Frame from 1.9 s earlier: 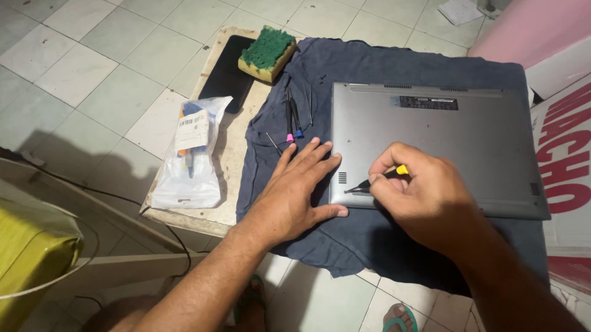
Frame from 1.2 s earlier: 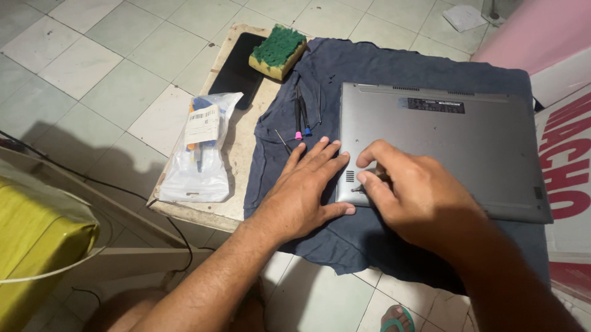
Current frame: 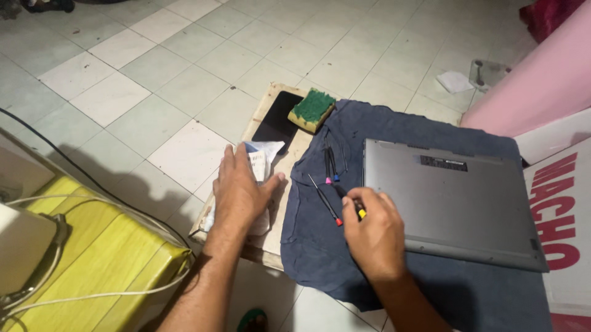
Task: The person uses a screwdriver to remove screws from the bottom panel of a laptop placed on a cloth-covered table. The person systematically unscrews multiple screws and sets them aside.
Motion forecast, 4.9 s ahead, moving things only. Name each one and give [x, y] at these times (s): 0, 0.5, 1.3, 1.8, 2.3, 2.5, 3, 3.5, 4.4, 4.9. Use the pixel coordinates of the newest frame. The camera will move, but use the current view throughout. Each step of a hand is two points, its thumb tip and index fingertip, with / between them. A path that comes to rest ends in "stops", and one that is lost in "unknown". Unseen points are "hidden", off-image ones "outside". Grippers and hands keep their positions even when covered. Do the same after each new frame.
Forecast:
yellow-capped black screwdriver: [347, 198] [326, 193] [332, 188] [358, 203] [436, 230] [427, 228] [416, 233] [377, 228] [338, 202] [338, 202]
red-capped black screwdriver: [326, 202] [326, 202] [315, 198] [341, 205] [404, 241] [404, 240] [395, 245] [370, 238] [409, 227] [395, 233]
left hand: [282, 178]/[240, 145] [296, 175]/[297, 164] [309, 171]/[313, 170] [339, 178]/[345, 177] [394, 207]/[394, 204] [389, 206]/[390, 206] [382, 207]/[381, 210] [360, 202]/[363, 203] [373, 245]/[372, 215] [373, 250]/[372, 214]
right hand: [347, 201]/[352, 197] [327, 213]/[332, 204] [329, 202]/[335, 195] [360, 196]/[350, 186] [410, 212]/[386, 208] [410, 213]/[385, 212] [398, 217]/[373, 218] [371, 205]/[360, 207] [413, 229]/[412, 223] [401, 227]/[403, 227]

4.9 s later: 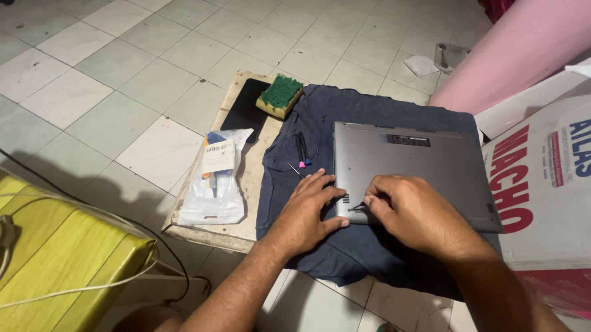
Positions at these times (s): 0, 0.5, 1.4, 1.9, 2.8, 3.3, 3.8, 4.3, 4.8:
left hand: [345, 226]/[343, 192] [346, 227]/[343, 194] [347, 228]/[342, 195] [345, 227]/[342, 195] [346, 227]/[341, 194] [351, 211]/[356, 199] [352, 205]/[363, 197] [352, 205]/[362, 202] [351, 204]/[359, 198]
right hand: [369, 201]/[371, 201] [366, 201]/[370, 201] [363, 199]/[368, 201] [364, 199]/[368, 198] [365, 199]/[368, 199] [352, 196]/[361, 196] [354, 189]/[362, 191] [357, 192]/[362, 192] [358, 196]/[360, 192]

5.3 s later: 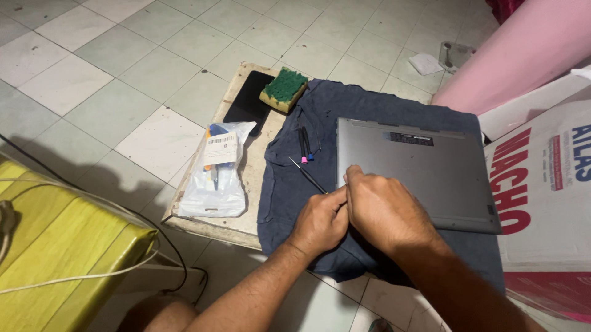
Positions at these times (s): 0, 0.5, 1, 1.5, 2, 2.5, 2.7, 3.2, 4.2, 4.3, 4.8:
left hand: [347, 203]/[359, 189] [363, 223]/[357, 189] [353, 223]/[348, 179] [352, 223]/[344, 177] [361, 203]/[368, 199] [357, 200]/[365, 190] [355, 201]/[358, 193] [362, 226]/[356, 179] [358, 198]/[365, 196] [358, 198]/[366, 195] [354, 199]/[362, 188]
right hand: [359, 194]/[362, 188] [355, 185]/[364, 190] [357, 188]/[356, 185] [361, 191]/[358, 180] [355, 186]/[358, 186] [355, 185]/[359, 185] [353, 184]/[357, 182] [361, 180]/[360, 177] [350, 179]/[368, 190] stops

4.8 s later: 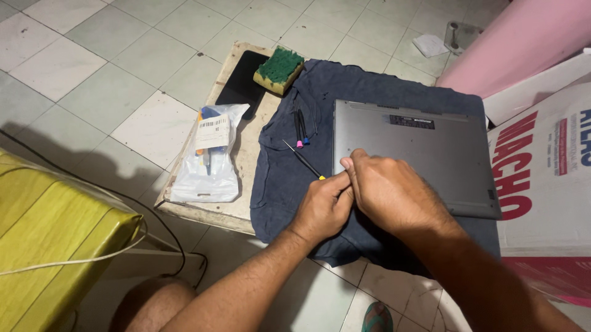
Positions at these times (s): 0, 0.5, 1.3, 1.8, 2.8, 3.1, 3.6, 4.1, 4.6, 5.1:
red-capped black screwdriver: hidden hidden hidden hidden hidden hidden [356, 190] [371, 187] [357, 189] [354, 187]
left hand: [352, 185]/[361, 174] [350, 188]/[357, 184] [362, 186]/[364, 184] [360, 187]/[368, 179] [356, 187]/[359, 176] [356, 190]/[356, 170] [346, 211]/[336, 171] [346, 208]/[340, 177] stops
right hand: [346, 162]/[362, 175] [339, 165]/[358, 173] [358, 165]/[370, 171] [337, 136]/[346, 160] [331, 137]/[338, 149] [330, 143]/[342, 150] [359, 184]/[379, 195] [370, 191]/[376, 187] [362, 187]/[377, 189] [361, 182]/[380, 186]

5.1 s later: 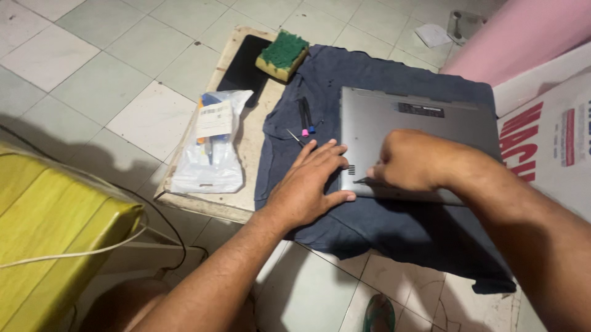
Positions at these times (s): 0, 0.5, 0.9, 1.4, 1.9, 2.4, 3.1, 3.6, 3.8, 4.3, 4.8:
right hand: [371, 174]/[391, 178] [364, 167]/[389, 171] [363, 172]/[383, 168] [366, 179]/[376, 179] [369, 180]/[387, 176] [372, 173]/[392, 169] [373, 171]/[397, 172] [365, 171]/[387, 167] [364, 173]/[385, 170] [365, 175]/[382, 170] [364, 180]/[377, 172]

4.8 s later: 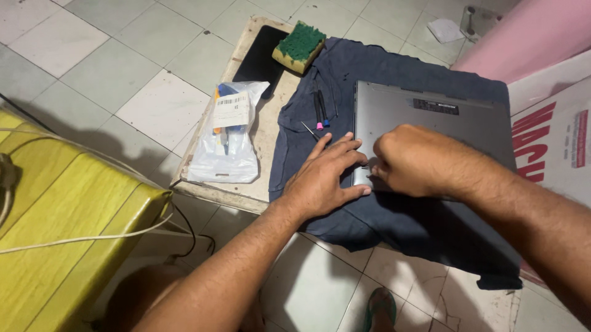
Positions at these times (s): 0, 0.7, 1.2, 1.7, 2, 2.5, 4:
left hand: [365, 194]/[363, 164] [373, 188]/[376, 157] [371, 193]/[372, 154] [371, 196]/[372, 153] [372, 184]/[376, 170] [369, 192]/[374, 154] [371, 198]/[367, 149]
right hand: [377, 176]/[390, 169] [378, 170]/[399, 167] [376, 170]/[393, 167] [380, 182]/[392, 176] [376, 180]/[396, 176] [380, 162]/[402, 163] [384, 167]/[405, 169]

